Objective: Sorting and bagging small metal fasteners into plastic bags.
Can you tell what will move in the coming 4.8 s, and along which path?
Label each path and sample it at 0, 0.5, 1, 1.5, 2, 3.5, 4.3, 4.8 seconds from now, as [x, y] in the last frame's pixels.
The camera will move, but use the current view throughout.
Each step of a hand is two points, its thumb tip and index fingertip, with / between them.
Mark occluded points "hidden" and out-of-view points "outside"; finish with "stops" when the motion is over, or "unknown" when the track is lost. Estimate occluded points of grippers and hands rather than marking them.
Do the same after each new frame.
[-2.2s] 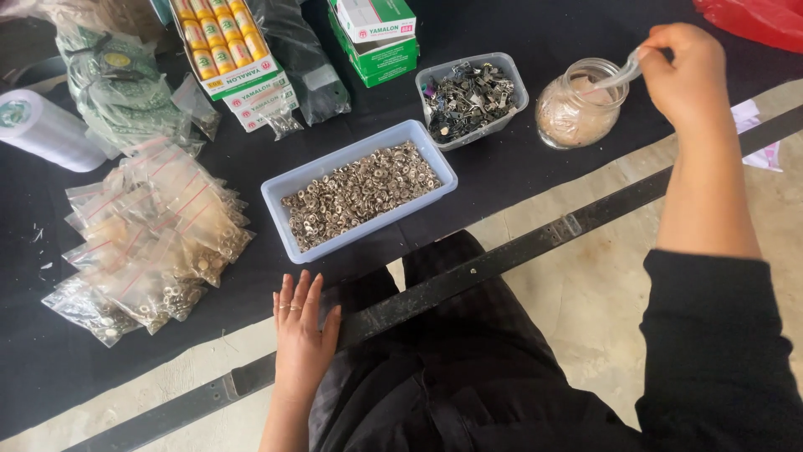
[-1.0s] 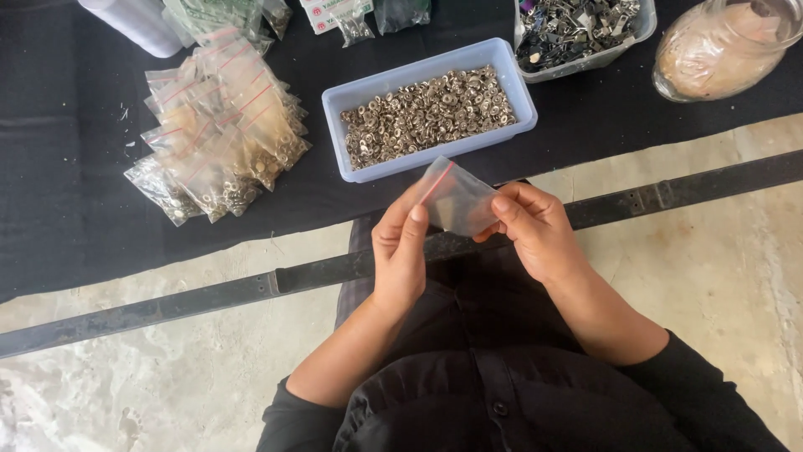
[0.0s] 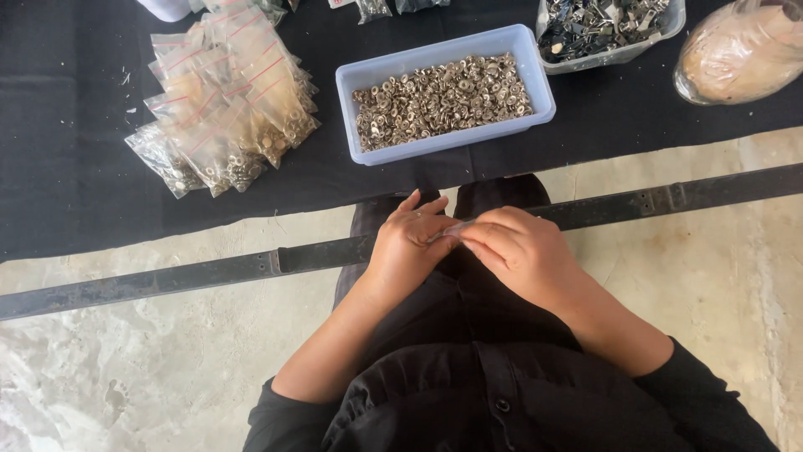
small clear zip bag: [449, 232] [460, 242] [457, 282] [447, 280] [431, 251] [419, 253] [424, 244] [374, 90]
handful of silver fasteners: hidden hidden hidden hidden hidden [440, 87] [477, 111] [481, 96]
left hand: [466, 236]/[461, 225] [465, 245]/[474, 231] [459, 306]/[482, 259] [464, 315]/[484, 267] [433, 255]/[451, 220] [414, 255]/[438, 223] [414, 248]/[433, 204] [390, 100]/[369, 50]
right hand: [466, 235]/[460, 229] [473, 249]/[466, 245] [449, 313]/[473, 299] [458, 316]/[476, 309] [413, 120]/[398, 113] [433, 89]/[426, 79] [476, 102]/[470, 107] [474, 115]/[454, 100]

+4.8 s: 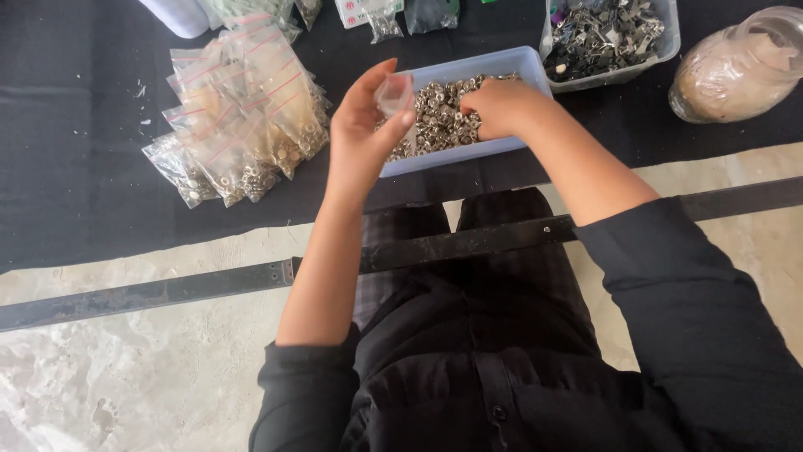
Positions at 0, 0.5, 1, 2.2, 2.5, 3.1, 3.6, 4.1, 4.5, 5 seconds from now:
small clear zip bag: [397, 103] [418, 107] [423, 107] stops
handful of silver fasteners: [492, 112] [496, 98] [485, 91] [454, 78] [453, 78] [449, 81] [449, 78] [445, 79] hidden hidden
left hand: [413, 113]/[393, 66] [442, 121]/[417, 75] [441, 122]/[421, 78] [439, 120]/[426, 83] stops
right hand: [484, 130]/[464, 115] [490, 100]/[487, 87] [484, 91]/[479, 77] [449, 84]/[441, 75] [450, 86]/[440, 76] [447, 90]/[436, 81] [446, 91]/[435, 81] [439, 94]/[425, 84] [433, 85]/[419, 78] [439, 77]/[421, 71]

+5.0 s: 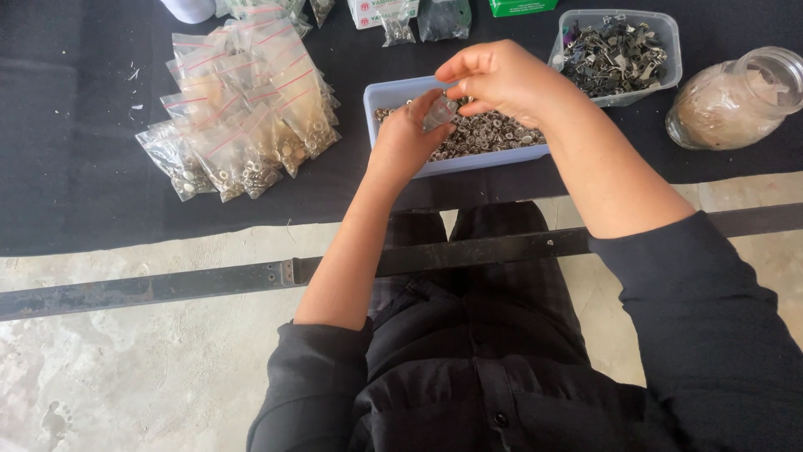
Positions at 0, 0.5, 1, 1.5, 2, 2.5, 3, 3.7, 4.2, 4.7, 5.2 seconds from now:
small clear zip bag: [438, 114] [432, 107] [443, 110] [446, 110] [451, 102] stops
handful of silver fasteners: hidden hidden [492, 116] [503, 100] [483, 71] [474, 83] [477, 70] [469, 74] hidden hidden hidden
left hand: [449, 126]/[440, 92] [448, 113]/[432, 76] [460, 125]/[440, 83] [468, 124]/[447, 82] [467, 118]/[450, 77] [468, 117]/[446, 72] [466, 118]/[444, 71] [466, 118]/[450, 75] stops
right hand: [457, 86]/[439, 79] [482, 151]/[470, 114] [487, 119]/[482, 106] [499, 90]/[493, 83] [486, 74]/[467, 67] [478, 87]/[459, 77] [475, 88]/[458, 75] [474, 86]/[457, 77] [474, 88]/[456, 77] [474, 86]/[447, 84] [479, 85]/[441, 91]

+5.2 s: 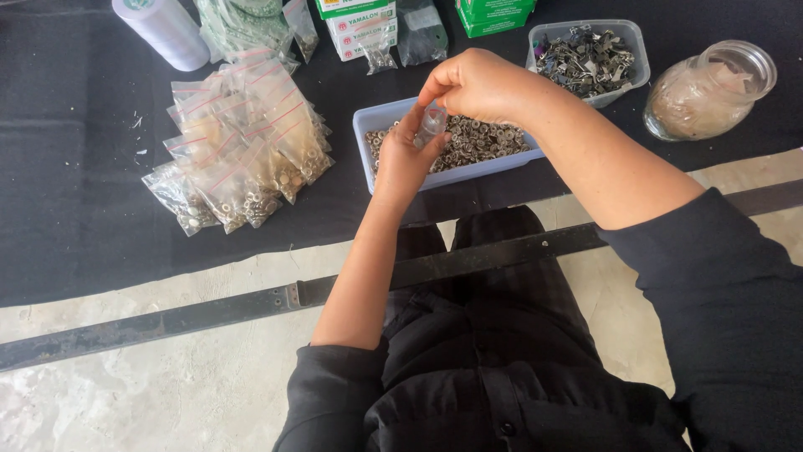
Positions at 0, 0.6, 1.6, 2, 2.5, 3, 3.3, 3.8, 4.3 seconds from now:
small clear zip bag: [432, 123] [421, 133] [476, 175] [487, 195] [369, 209] [300, 188] stops
left hand: [447, 136]/[428, 102] [419, 118]/[410, 91] [491, 208]/[491, 200] [494, 221]/[494, 186] [375, 211]/[383, 211] [295, 177]/[278, 159] [299, 199]/[295, 183] [362, 221]/[344, 192] [384, 238]/[371, 207]
right hand: [456, 103]/[421, 112] [468, 92]/[442, 98] [486, 160]/[489, 161] [504, 182]/[507, 183] [532, 199]/[530, 185] [543, 206]/[535, 203] [546, 205]/[537, 202] [541, 203]/[536, 202] [790, 74]/[793, 67]

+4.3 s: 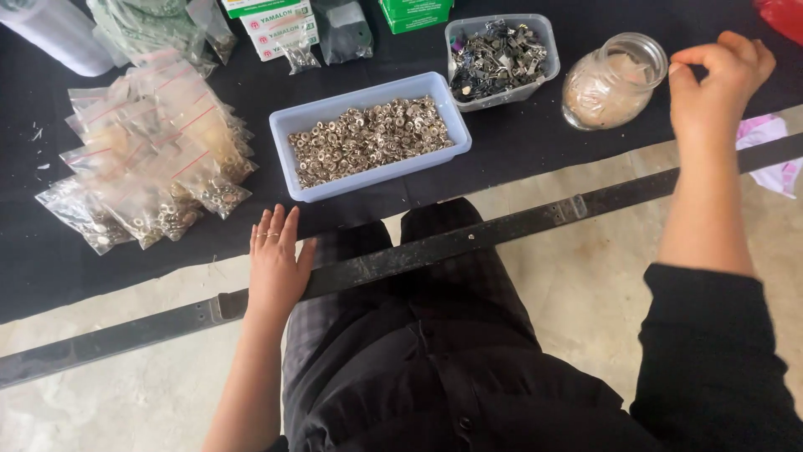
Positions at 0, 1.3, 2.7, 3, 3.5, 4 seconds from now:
small clear zip bag: hidden [451, 212] [412, 233] [412, 247] [407, 271] [382, 291]
left hand: [311, 241]/[295, 210] [426, 232]/[425, 215] [420, 237]/[417, 225] [420, 250]/[417, 231] [412, 290]/[418, 251] [404, 298]/[418, 265]
right hand: [675, 64]/[676, 57] [476, 188]/[478, 196] [432, 239]/[426, 221] [424, 249]/[416, 244] [442, 275]/[428, 282] [401, 295]/[401, 296]

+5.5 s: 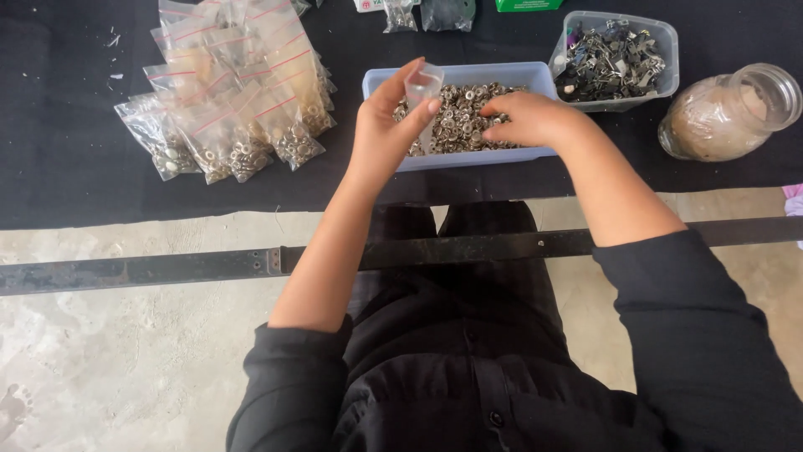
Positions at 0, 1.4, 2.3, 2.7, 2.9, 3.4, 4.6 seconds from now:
small clear zip bag: [423, 98] [452, 106] stops
handful of silver fasteners: hidden [519, 83] [492, 77] [489, 81] [490, 78] [490, 77] hidden
left hand: [435, 102]/[422, 64] [466, 120]/[456, 77] [467, 120]/[455, 84] stops
right hand: [485, 134]/[483, 114] [518, 84]/[510, 66] [484, 83]/[476, 71] [481, 84]/[472, 76] [482, 88]/[471, 76] [484, 86]/[473, 78] [497, 99]/[474, 97]

